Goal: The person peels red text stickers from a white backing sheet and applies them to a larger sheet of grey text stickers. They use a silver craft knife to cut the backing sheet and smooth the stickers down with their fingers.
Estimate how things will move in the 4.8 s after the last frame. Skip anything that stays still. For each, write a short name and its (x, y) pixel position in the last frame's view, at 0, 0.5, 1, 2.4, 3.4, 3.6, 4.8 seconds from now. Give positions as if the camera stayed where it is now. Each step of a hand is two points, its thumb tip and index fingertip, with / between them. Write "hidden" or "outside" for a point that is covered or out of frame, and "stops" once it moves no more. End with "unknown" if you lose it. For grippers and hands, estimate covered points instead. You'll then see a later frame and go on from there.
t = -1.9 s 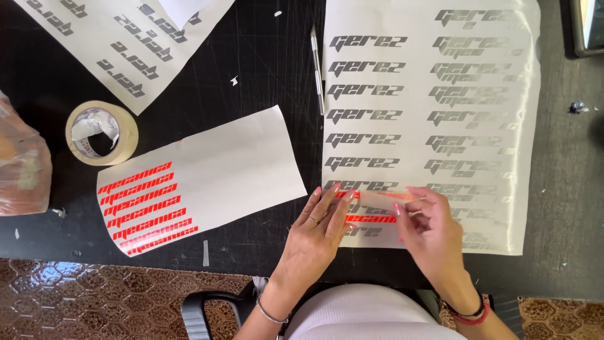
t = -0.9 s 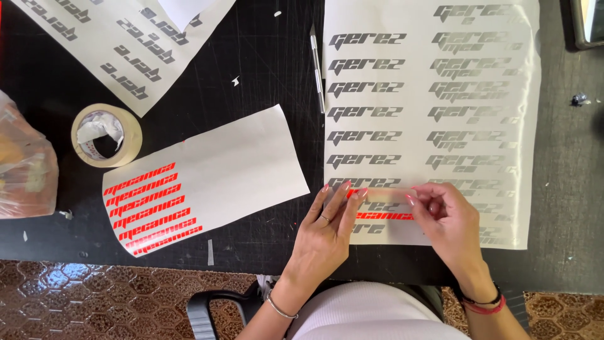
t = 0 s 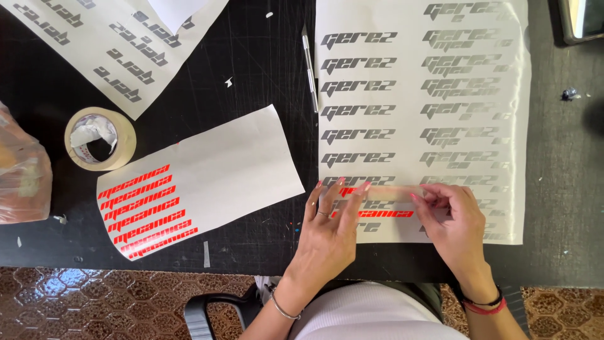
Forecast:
strip of translucent transfer tape: (393, 193) (394, 194) (396, 194) (400, 196) (400, 195) (402, 196) (410, 195)
left hand: (343, 211)/(362, 188) (362, 213)/(361, 192) (356, 212)/(367, 195) (355, 207)/(369, 191) (359, 207)/(365, 188) (358, 208)/(366, 190) (363, 212)/(381, 192)
right hand: (417, 201)/(425, 189) (421, 204)/(425, 189) (427, 205)/(431, 188) (429, 209)/(434, 198) (430, 207)/(435, 196) (433, 211)/(438, 199) (441, 209)/(447, 192)

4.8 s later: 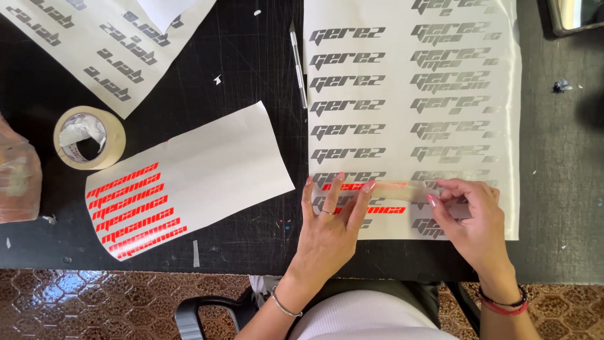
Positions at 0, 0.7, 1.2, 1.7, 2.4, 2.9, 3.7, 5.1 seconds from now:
strip of translucent transfer tape: (402, 191) (409, 195) (412, 193) (418, 195) (413, 196) (416, 197) (422, 195) (430, 200)
left hand: (353, 207)/(370, 185) (353, 208)/(364, 191) (359, 209)/(373, 189) (352, 209)/(369, 191) (369, 216)/(364, 188) (367, 214)/(366, 188) (364, 210)/(369, 190) (363, 203)/(382, 175)
right hand: (434, 204)/(439, 186) (444, 208)/(448, 188) (444, 208)/(452, 190) (457, 207)/(464, 187) (447, 201)/(457, 187) (455, 206)/(463, 188) (466, 204)/(469, 190) (478, 205)/(482, 188)

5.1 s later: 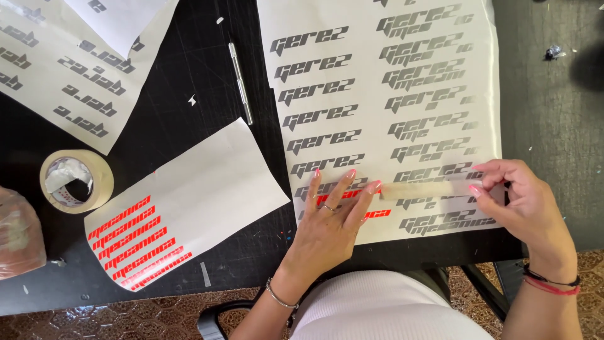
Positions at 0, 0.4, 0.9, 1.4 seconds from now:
left hand: (360, 209)/(375, 185) (356, 209)/(382, 192) (337, 208)/(383, 197) (353, 209)/(379, 188)
right hand: (477, 191)/(479, 172) (476, 193)/(479, 175) (481, 195)/(481, 174) (489, 198)/(491, 176)

